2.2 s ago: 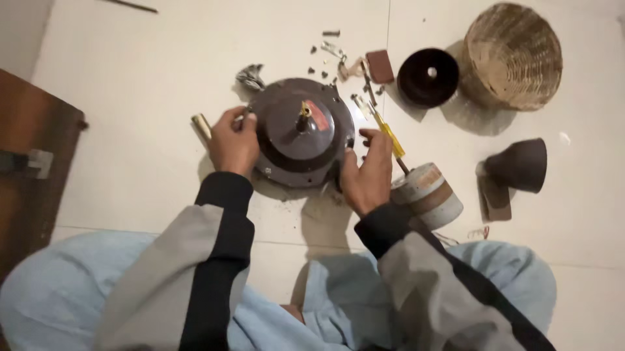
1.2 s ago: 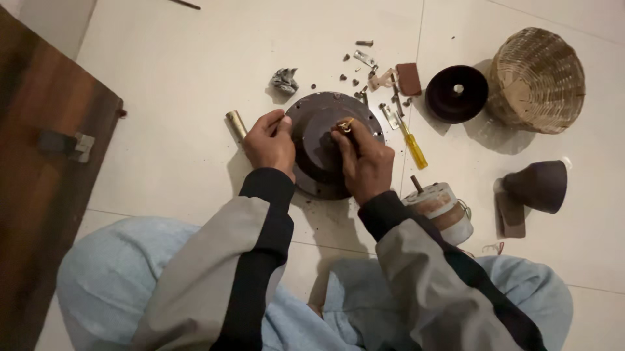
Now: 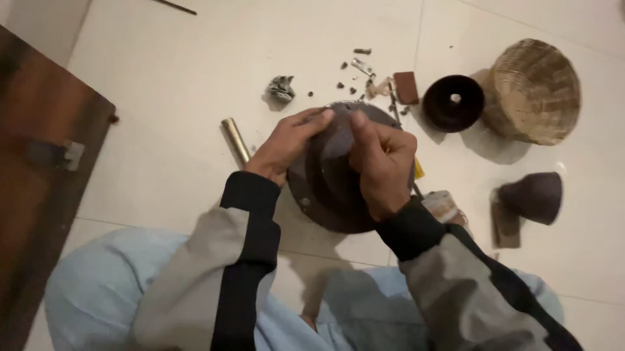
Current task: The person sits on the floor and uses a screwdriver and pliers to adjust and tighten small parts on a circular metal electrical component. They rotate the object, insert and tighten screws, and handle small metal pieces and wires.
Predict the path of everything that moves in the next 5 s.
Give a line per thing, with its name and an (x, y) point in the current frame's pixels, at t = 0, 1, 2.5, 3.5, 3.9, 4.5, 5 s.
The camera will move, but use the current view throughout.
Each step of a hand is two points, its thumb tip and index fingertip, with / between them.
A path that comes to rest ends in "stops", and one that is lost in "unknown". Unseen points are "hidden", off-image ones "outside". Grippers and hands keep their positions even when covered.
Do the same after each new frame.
round dark brown fan motor housing: (347, 167) (329, 155) (326, 129) (329, 123) (320, 124) (306, 131) (308, 129)
dark loop-handled screwdriver: (398, 121) (398, 121) (404, 147) (420, 152) (358, 184) (314, 183) (321, 176)
left hand: (324, 123)/(330, 124) (289, 124)/(287, 121) (284, 94)/(280, 87) (285, 85)/(278, 79) (280, 89)/(262, 79) (267, 85)/(258, 81) (267, 78)/(260, 75)
right hand: (360, 117)/(363, 161) (376, 114)/(359, 128) (406, 165)/(417, 171) (435, 171)/(441, 156) (400, 188)/(383, 158) (355, 183)/(341, 161) (359, 175)/(344, 159)

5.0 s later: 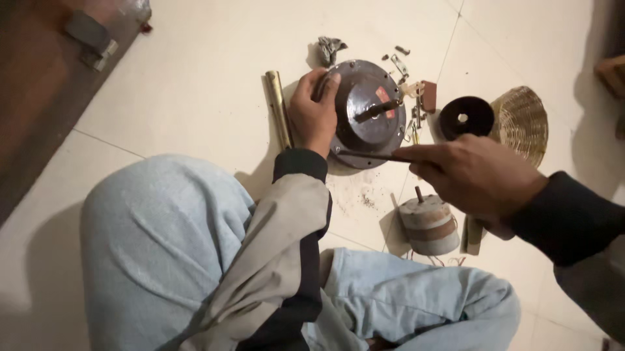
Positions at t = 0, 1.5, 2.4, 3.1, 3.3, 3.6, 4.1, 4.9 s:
dark loop-handled screwdriver: (398, 159) (397, 159) (391, 154) (371, 160) (364, 162) (375, 156) (376, 155) (375, 150)
left hand: (344, 51)/(329, 46) (343, 54)/(331, 52) (354, 65)/(339, 59) (343, 68)/(336, 71) (342, 63)/(333, 66) (344, 62)/(335, 63) (337, 62)/(326, 73) (340, 62)/(329, 67)
right hand: (408, 168)/(387, 151) (412, 171)/(389, 152) (411, 167)/(385, 151) (385, 166)/(376, 163) (377, 164)/(369, 163) (377, 158)/(374, 145) (419, 182)/(376, 147) (410, 164)/(413, 155)

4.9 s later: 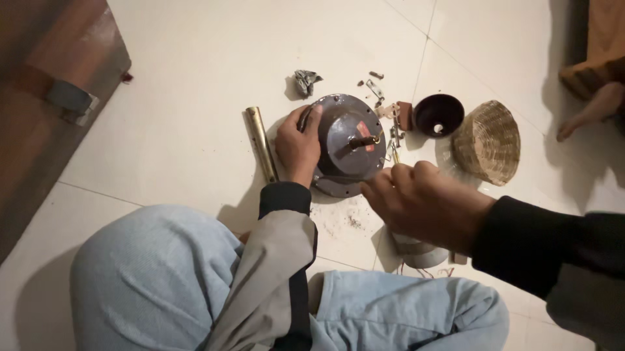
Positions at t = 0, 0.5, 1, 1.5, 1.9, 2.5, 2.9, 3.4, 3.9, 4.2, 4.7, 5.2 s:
round dark brown fan motor housing: (343, 145) (342, 145) (343, 145) (341, 146) (341, 146) (346, 165) (348, 164) (349, 164) (348, 164) (346, 164) (347, 165) (344, 170)
dark loop-handled screwdriver: (359, 179) (357, 183) (347, 186) (350, 189) (366, 187) (411, 134) (378, 126) (372, 123) (364, 115) (365, 116) (369, 118) (446, 137)
left hand: (321, 97)/(311, 100) (320, 101)/(311, 104) (319, 101)/(311, 106) (314, 102)/(307, 110) (316, 100)/(308, 108) (329, 129)/(319, 117) (336, 129)/(331, 113) (337, 128)/(322, 114) (337, 129)/(323, 118) (337, 131)/(323, 118) (338, 131)/(324, 118) (336, 135)/(315, 112)
right hand: (393, 193)/(395, 184) (389, 197)/(396, 188) (375, 200)/(379, 190) (375, 214)/(351, 187) (393, 205)/(368, 190) (437, 150)/(417, 132) (411, 139)/(386, 121) (418, 139)/(377, 120) (409, 128)/(381, 111) (390, 117)/(380, 120) (378, 118)/(368, 122) (463, 148)/(449, 136)

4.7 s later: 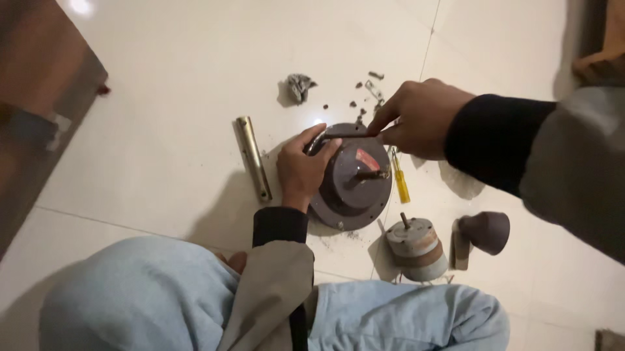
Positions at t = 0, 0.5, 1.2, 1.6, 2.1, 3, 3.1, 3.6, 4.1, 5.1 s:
dark loop-handled screwdriver: (371, 135) (461, 161) (397, 145) (395, 139) (375, 126) (385, 122) (389, 123) (388, 125) (381, 125) (386, 120)
left hand: (338, 141)/(324, 126) (336, 144)/(315, 118) (339, 138)/(343, 124) (341, 138)/(342, 127) (340, 138)/(336, 119) (339, 133)/(340, 122) (343, 137)/(343, 123) (356, 129)/(354, 125) (343, 134)/(346, 122) (343, 137)/(350, 123)
right hand: (380, 136)/(370, 137) (471, 169)/(456, 153) (408, 151)/(403, 141) (406, 138)/(408, 136) (406, 120)/(407, 117) (390, 122)/(390, 125) (387, 118)/(390, 121) (404, 124)/(380, 110) (432, 129)/(410, 108) (423, 124)/(399, 105)

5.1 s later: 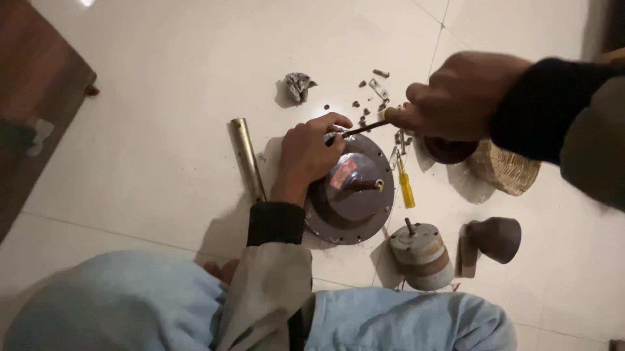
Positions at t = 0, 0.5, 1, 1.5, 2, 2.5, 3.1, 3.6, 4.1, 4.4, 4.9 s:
round dark brown fan motor housing: (348, 188) (349, 196) (346, 196) (349, 202) (333, 196) (331, 199) (339, 199) (338, 196) (337, 197) (347, 211) (340, 215)
dark loop-handled screwdriver: (384, 123) (393, 129) (431, 183) (401, 186) stops
left hand: (341, 138)/(349, 124) (344, 146)/(342, 133) (342, 144)/(344, 133) (339, 147)/(340, 137) (332, 144)/(315, 146) (312, 158)/(291, 154) (294, 174)/(280, 163) (294, 174)/(285, 156) (305, 166)/(281, 167) (303, 161)/(315, 165) (290, 154)/(305, 142)
right hand: (426, 126)/(400, 106) (420, 136)/(407, 123) (424, 177)/(428, 173) (395, 197)/(395, 189) (376, 180)/(371, 185) (370, 219)/(374, 229) (377, 240)/(383, 220) (378, 220)/(397, 202) (378, 222)/(387, 202) (372, 267)/(410, 227) (362, 282)/(400, 261)

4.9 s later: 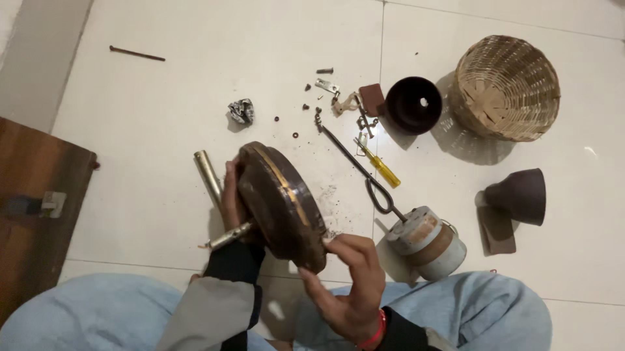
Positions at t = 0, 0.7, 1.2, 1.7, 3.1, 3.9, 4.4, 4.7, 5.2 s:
round dark brown fan motor housing: (280, 207) (296, 199) (306, 206) (281, 211) (305, 194) stops
left hand: (226, 164)/(255, 150) (261, 183)/(249, 161) (294, 203)/(277, 176) (245, 166)/(235, 162) (262, 175)/(254, 162) (261, 174)/(258, 164) (265, 171)/(263, 162) (263, 167)/(261, 158) (269, 171)/(262, 160)
right hand: (303, 266)/(329, 236) (331, 236)/(354, 221) (330, 235)/(350, 221) (320, 239)/(335, 202) (325, 202)/(338, 169) (301, 155)/(305, 189) (275, 183)/(289, 192) (284, 169)/(294, 191) (287, 162)/(298, 188)

